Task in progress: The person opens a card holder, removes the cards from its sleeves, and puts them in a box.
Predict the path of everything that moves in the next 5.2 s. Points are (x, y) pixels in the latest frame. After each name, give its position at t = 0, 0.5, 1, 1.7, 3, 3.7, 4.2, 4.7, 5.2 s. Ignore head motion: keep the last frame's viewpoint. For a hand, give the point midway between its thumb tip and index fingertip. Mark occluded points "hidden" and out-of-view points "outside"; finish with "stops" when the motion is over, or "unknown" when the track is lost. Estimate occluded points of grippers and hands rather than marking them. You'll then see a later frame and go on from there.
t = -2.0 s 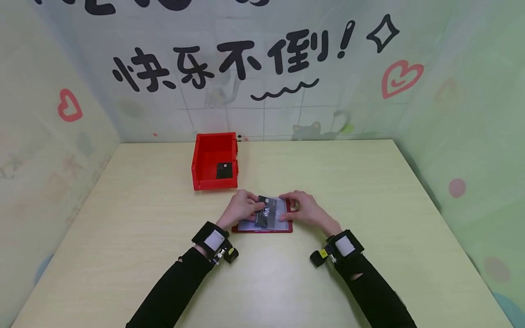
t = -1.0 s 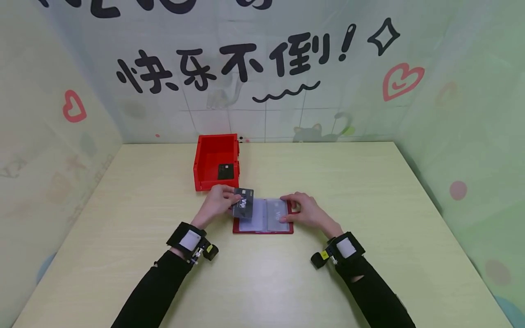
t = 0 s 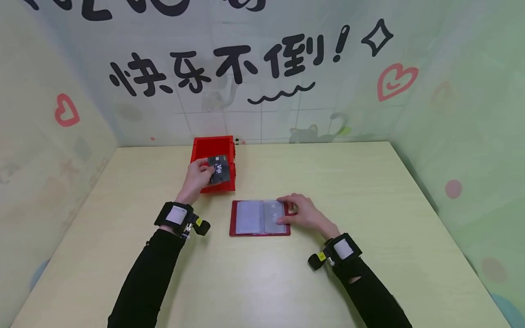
left hand: (210, 163) (209, 160) (217, 166) (224, 176) (250, 212) (247, 206) stops
right hand: (274, 209) (274, 209) (273, 209) (274, 209) (275, 208) (264, 201) (259, 207) (272, 206) (273, 208)

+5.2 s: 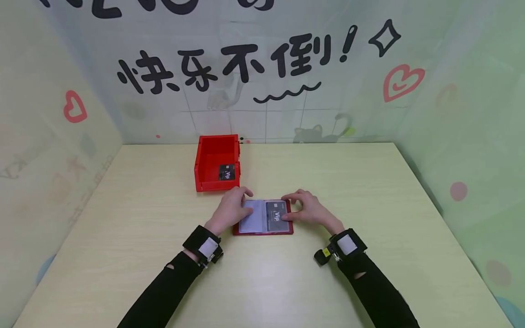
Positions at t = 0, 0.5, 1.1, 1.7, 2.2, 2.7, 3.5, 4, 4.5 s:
black VIP card: (277, 217) (277, 217) (277, 217) (278, 217) (276, 216) (276, 216) (269, 216) (260, 213) (243, 201)
left hand: (251, 201) (266, 205) (265, 205) (264, 204) (264, 202) (264, 202) (260, 203) (251, 201) (233, 191)

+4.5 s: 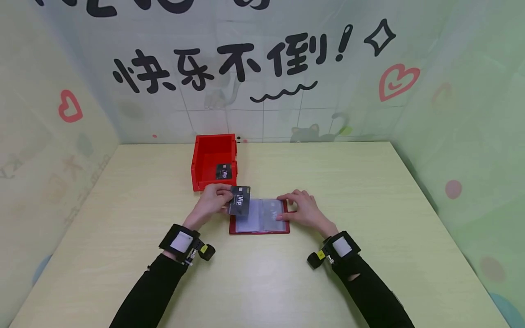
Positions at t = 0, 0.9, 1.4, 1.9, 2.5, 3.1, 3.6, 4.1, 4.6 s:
black VIP card: (240, 200) (219, 165) (223, 168) stops
left hand: (230, 190) (211, 159) (220, 164) (225, 174) (226, 170) (253, 207) (250, 209) (246, 201) (245, 200)
right hand: (273, 207) (274, 207) (274, 207) (273, 207) (274, 207) (273, 207) (274, 204) (258, 208) (261, 209)

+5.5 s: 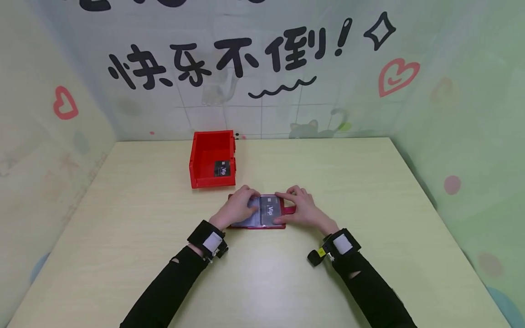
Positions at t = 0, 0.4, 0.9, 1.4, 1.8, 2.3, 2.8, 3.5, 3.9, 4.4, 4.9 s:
black VIP card: (270, 210) (270, 210) (270, 211) (269, 210) (265, 210) (260, 211) (250, 206) (228, 178) (219, 161) (222, 166) (225, 167)
left hand: (257, 201) (257, 200) (258, 198) (258, 198) (257, 199) (253, 199) (243, 192) (221, 166) (211, 155) (218, 161) (224, 172)

